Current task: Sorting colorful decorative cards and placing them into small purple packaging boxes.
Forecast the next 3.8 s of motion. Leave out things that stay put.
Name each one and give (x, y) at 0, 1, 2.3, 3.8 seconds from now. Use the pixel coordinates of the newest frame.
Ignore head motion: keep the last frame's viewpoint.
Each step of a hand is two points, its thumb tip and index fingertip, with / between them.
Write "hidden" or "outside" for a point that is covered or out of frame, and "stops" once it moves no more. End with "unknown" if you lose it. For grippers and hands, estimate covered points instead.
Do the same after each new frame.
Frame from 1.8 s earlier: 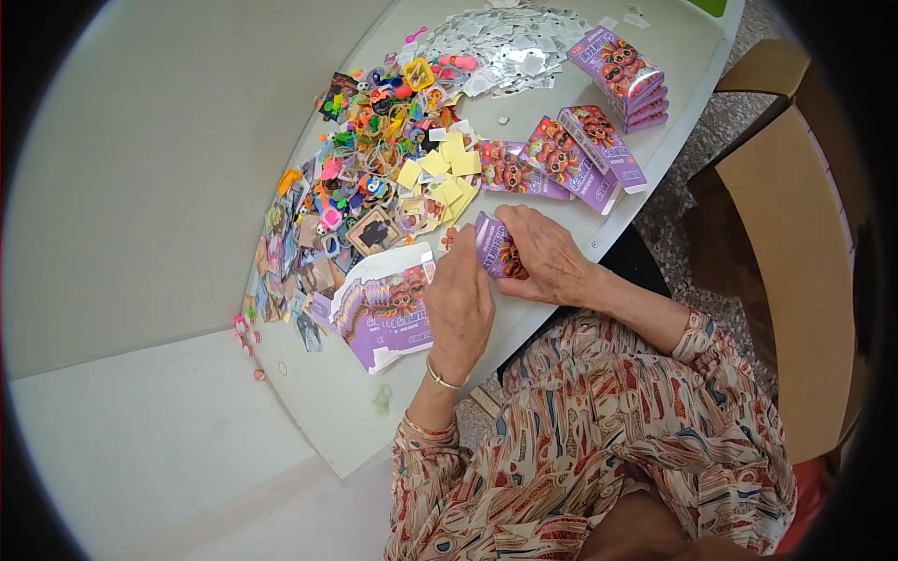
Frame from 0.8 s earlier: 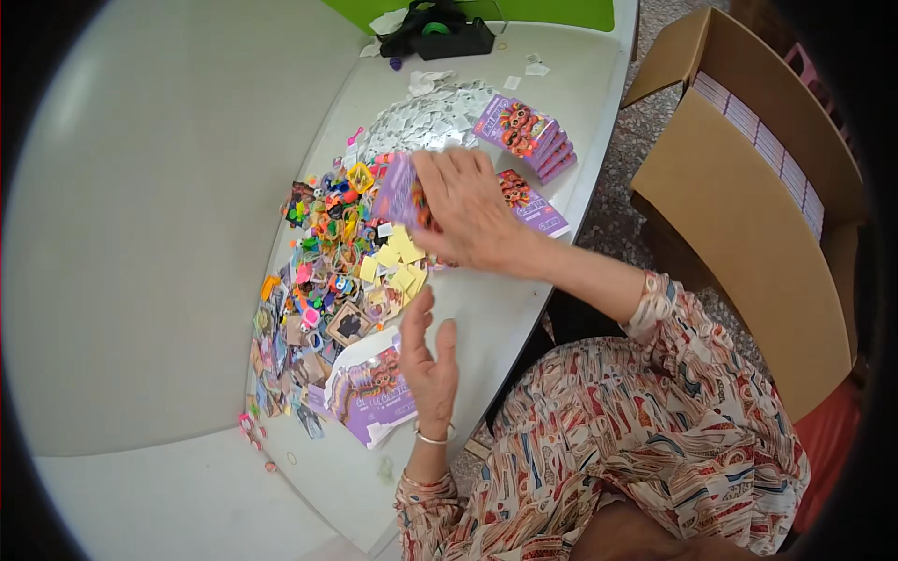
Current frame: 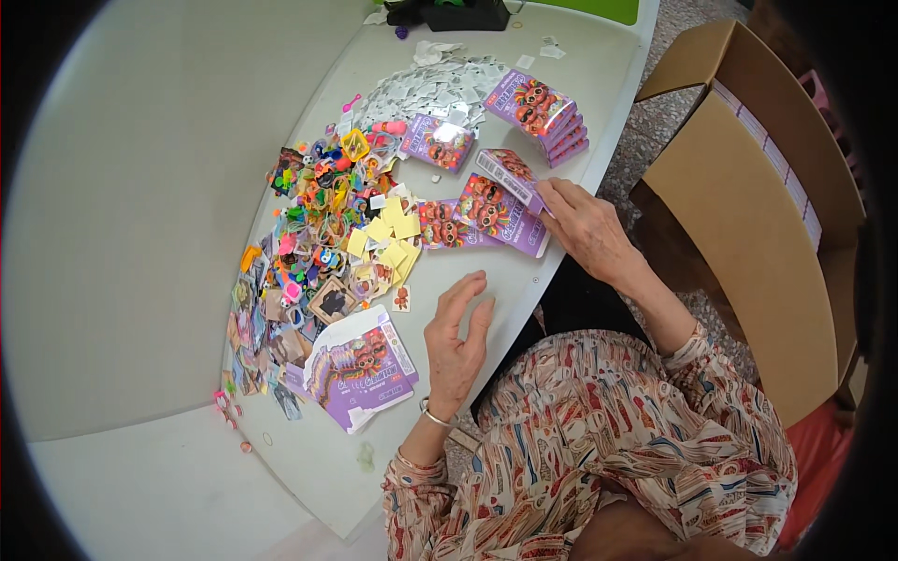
small purple packaging box: (511, 177) (459, 285) (458, 309) (467, 292)
brown picture card: (331, 302) (331, 302) (410, 317) hidden
left hand: (487, 305)/(478, 278) (334, 305)/(315, 299) (404, 310)/(403, 297) (370, 197)/(368, 197)
right hand: (544, 221)/(541, 185) (465, 320)/(461, 252) (484, 337)/(461, 282) (480, 319)/(482, 264)

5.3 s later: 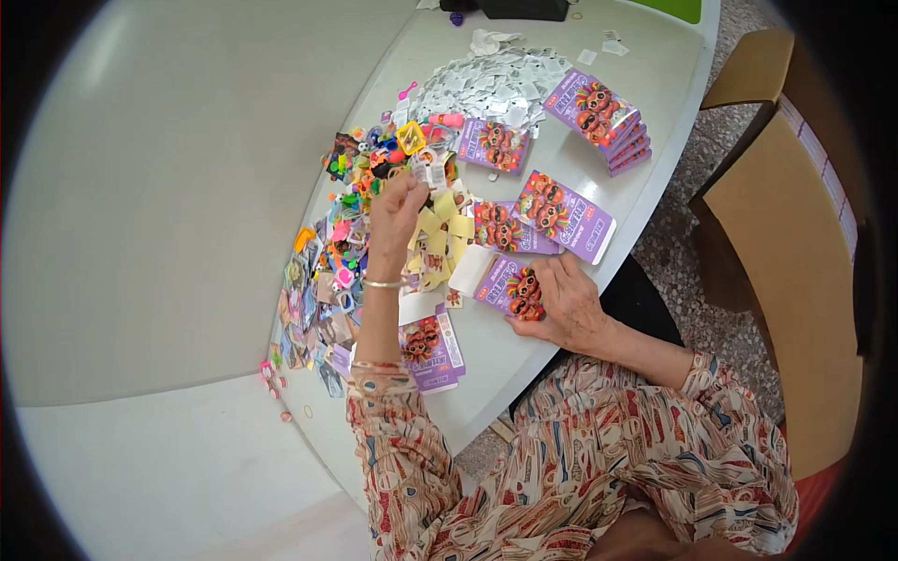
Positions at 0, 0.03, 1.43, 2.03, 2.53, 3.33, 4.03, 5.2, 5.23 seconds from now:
small purple packaging box: (512, 288) (516, 286) hidden (517, 290) (515, 292) (504, 310) (504, 298) (506, 288) (506, 289)
small toy in clear wrapper: (428, 174) (431, 176) (425, 172) (391, 230) (380, 267) (456, 293) (467, 289) (453, 270) (452, 271)
left hand: (424, 189)/(426, 196) (424, 195)/(427, 202) (429, 181)/(409, 169) (382, 228)/(378, 230) (353, 256)/(351, 257) (432, 298)/(413, 277) (383, 277)/(377, 258) (458, 286)/(445, 272) (457, 285)/(448, 270)

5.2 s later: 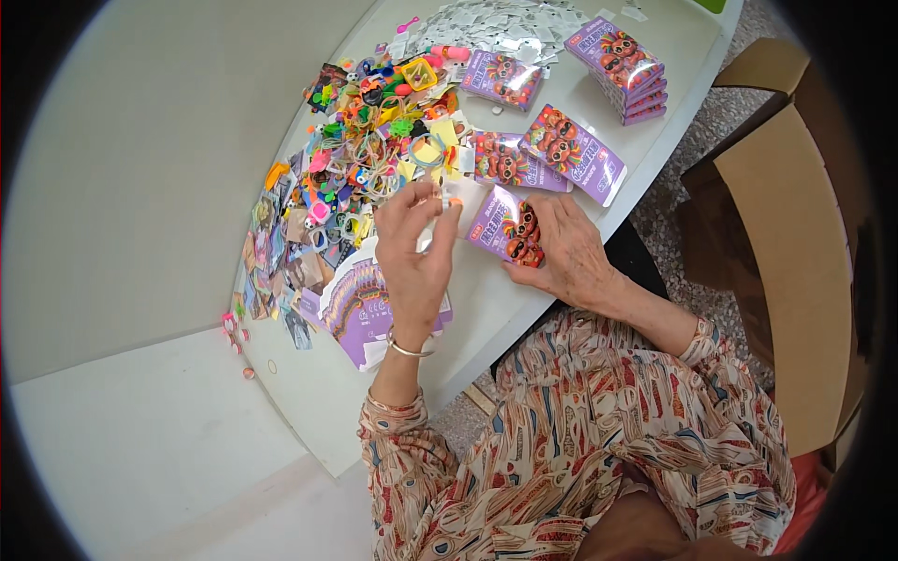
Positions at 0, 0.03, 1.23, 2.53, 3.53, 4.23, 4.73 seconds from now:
small purple packaging box: (507, 227) (506, 228) (514, 229) (521, 242) (526, 249) (525, 249) (483, 79)
left hand: (458, 217)/(445, 201) (457, 216)/(448, 199) (460, 231)/(459, 213) (503, 235)/(498, 209) (503, 255)/(499, 222) (500, 267)/(497, 235) (439, 73)/(442, 69)
right hand: (516, 261)/(531, 205) (516, 261)/(531, 205) (513, 267)/(528, 176) (519, 268)/(519, 189) (519, 277)/(516, 203) (508, 273)/(517, 209) (564, 193)/(617, 112)

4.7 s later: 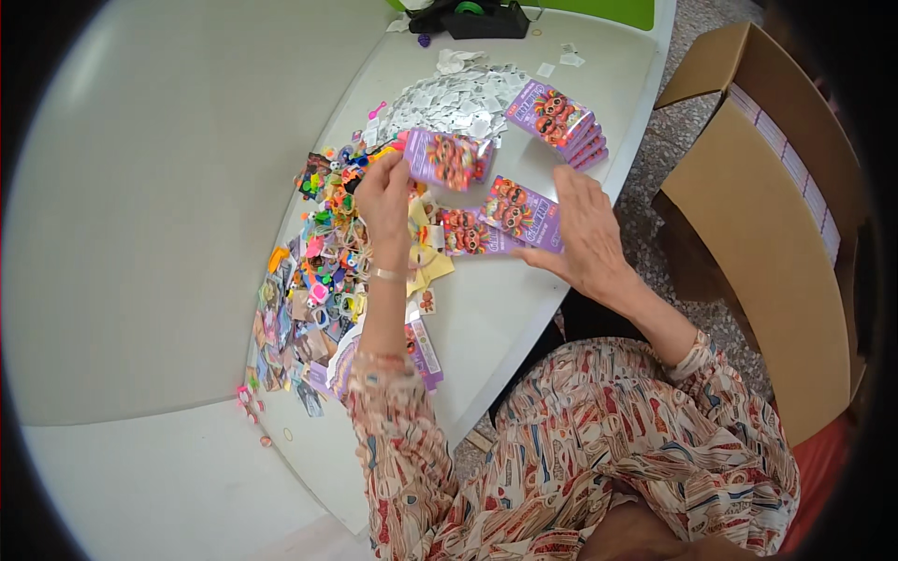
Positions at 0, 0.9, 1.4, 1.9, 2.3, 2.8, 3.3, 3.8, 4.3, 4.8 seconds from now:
small purple packaging box: (523, 215) (496, 291) (505, 283) (507, 287) (514, 282) (512, 279) (513, 278) (508, 289) (509, 290) (512, 297)
left hand: (405, 160)/(408, 155) (498, 323)/(489, 289) (478, 330)/(455, 297) (397, 302)/(386, 296) (439, 311)/(431, 299) (436, 308)/(432, 296) (435, 303)/(432, 295) (466, 291)/(469, 274) (442, 242)/(441, 230) (412, 106)/(406, 108)
right hand: (526, 251)/(559, 168) (531, 287)/(513, 246) (490, 319)/(504, 254) (507, 321)/(507, 256) (516, 308)/(518, 244) (526, 308)/(516, 243) (526, 306)/(517, 244) (521, 318)/(512, 253) (520, 317)/(514, 254) (517, 320)/(519, 263)

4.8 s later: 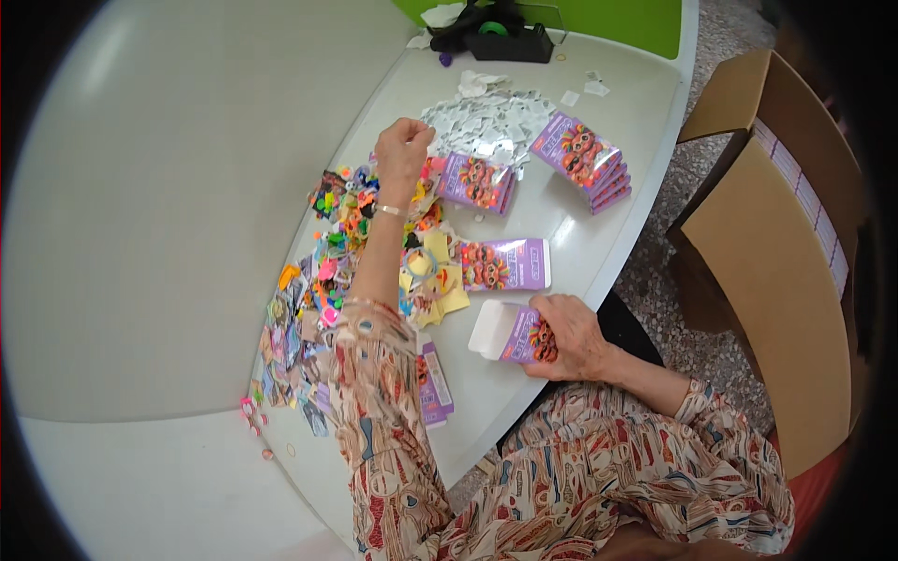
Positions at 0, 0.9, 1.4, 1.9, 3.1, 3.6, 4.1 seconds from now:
small purple packaging box: (526, 335) (530, 331) (535, 319) (520, 326) (503, 342) (497, 335) (515, 345)
bunch of small white sachets: (436, 136) (396, 164) (423, 372) stops
left hand: (433, 132)/(427, 133) (373, 159)/(367, 157) (424, 335)/(422, 325) (409, 337)/(417, 330) (409, 333)/(401, 326) (352, 320)/(348, 318) (410, 365)/(401, 357)
right hand: (530, 356)/(535, 302) (529, 354)/(535, 299) (528, 345)/(537, 284) (529, 347)/(527, 291) (506, 368)/(503, 308) (501, 361)/(502, 303) (509, 375)/(503, 314)

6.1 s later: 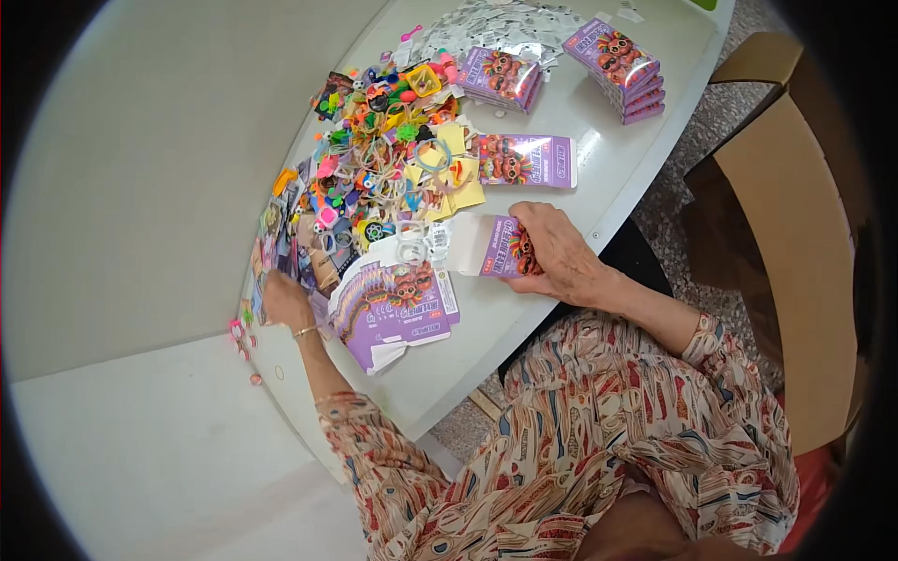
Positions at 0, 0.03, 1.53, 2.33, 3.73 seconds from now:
small purple packaging box: (511, 247) (513, 245) (518, 240) (512, 238) (536, 229)
dark blue photo card: (281, 262) (281, 259) (463, 242) (486, 234) (513, 221)
left hand: (285, 267)/(280, 273) (279, 266)/(273, 270) (425, 261)/(423, 246) (404, 179)/(390, 177) (449, 177)/(446, 161)
right hand: (513, 276)/(515, 208) (515, 275)/(516, 208) (517, 273)/(524, 204) (515, 269)/(522, 206) (526, 259)/(545, 195)

